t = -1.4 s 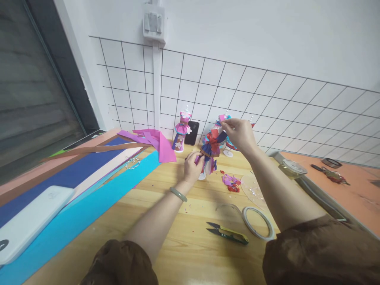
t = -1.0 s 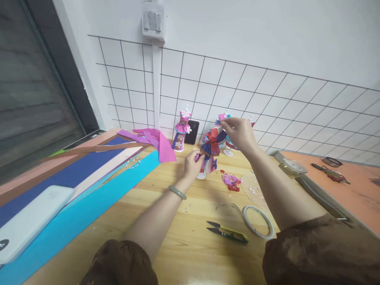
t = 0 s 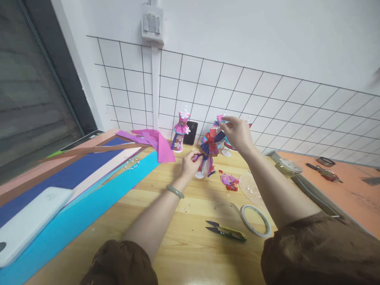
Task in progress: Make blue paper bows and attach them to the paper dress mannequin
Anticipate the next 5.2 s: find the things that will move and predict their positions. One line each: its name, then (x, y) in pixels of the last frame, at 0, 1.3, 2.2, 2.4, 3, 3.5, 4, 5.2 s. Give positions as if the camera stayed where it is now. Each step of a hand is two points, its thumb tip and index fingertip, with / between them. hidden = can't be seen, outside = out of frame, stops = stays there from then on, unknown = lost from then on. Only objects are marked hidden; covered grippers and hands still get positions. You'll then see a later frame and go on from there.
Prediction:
small blue paper bow: hidden hidden (209, 178) (216, 176) (233, 176) (229, 171) (218, 168) (209, 156)
left hand: (202, 157)/(202, 154) (191, 153)/(188, 146) (194, 141)/(192, 135) (202, 143)/(202, 138) (233, 176)/(237, 156) (229, 173)/(230, 150) (204, 151)/(203, 146) (206, 157)/(203, 146)

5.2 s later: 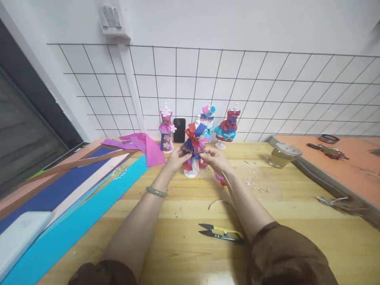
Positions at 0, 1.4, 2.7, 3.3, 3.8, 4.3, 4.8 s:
mannequin in red, blue and pink paper dress: (194, 149) (193, 150) (194, 145) (191, 153) (189, 154) stops
left hand: (192, 155)/(190, 143) (192, 157)/(192, 150) (195, 146)/(196, 140) (191, 158)/(191, 152) (189, 159)/(188, 153) stops
right hand: (202, 156)/(200, 152) (201, 155)/(199, 152) (204, 145)/(201, 145) (200, 159)/(197, 154) (198, 159)/(196, 154) stops

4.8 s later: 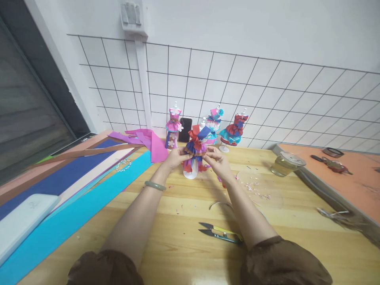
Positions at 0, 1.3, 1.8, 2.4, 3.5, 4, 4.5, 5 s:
right hand: (204, 156)/(201, 156) (198, 164)/(193, 163) (197, 160)/(194, 165) (196, 158)/(194, 162) (202, 157)/(201, 161) (206, 155)/(206, 156) (206, 155)/(204, 157) (197, 164)/(193, 160)

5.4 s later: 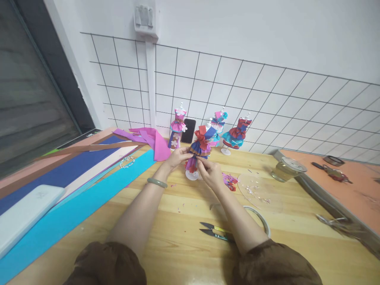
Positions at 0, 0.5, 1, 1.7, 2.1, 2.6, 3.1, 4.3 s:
left hand: (194, 156)/(197, 149) (191, 154)/(195, 150) (181, 142)/(184, 147) (167, 124)/(172, 139) (161, 123)/(172, 137) (163, 123)/(174, 135) (163, 122)/(174, 135) (167, 122)/(176, 136)
right hand: (200, 164)/(196, 158) (206, 161)/(202, 163) (255, 154)/(254, 175) (264, 183)/(262, 185) (272, 183)/(266, 190) (255, 187)/(251, 180) (257, 184)/(255, 177) (239, 183)/(244, 170)

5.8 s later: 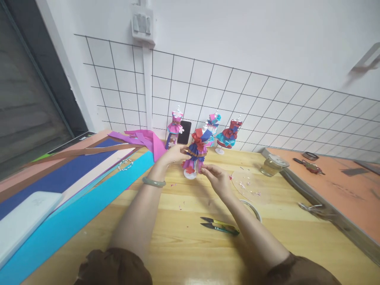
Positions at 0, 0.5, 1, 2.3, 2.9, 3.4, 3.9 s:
right hand: (204, 170)/(201, 168) (195, 164)/(194, 162) (196, 162)/(194, 160) (198, 166)/(196, 164) (196, 165)/(195, 163) (197, 162)/(195, 160) (196, 161)/(194, 160)

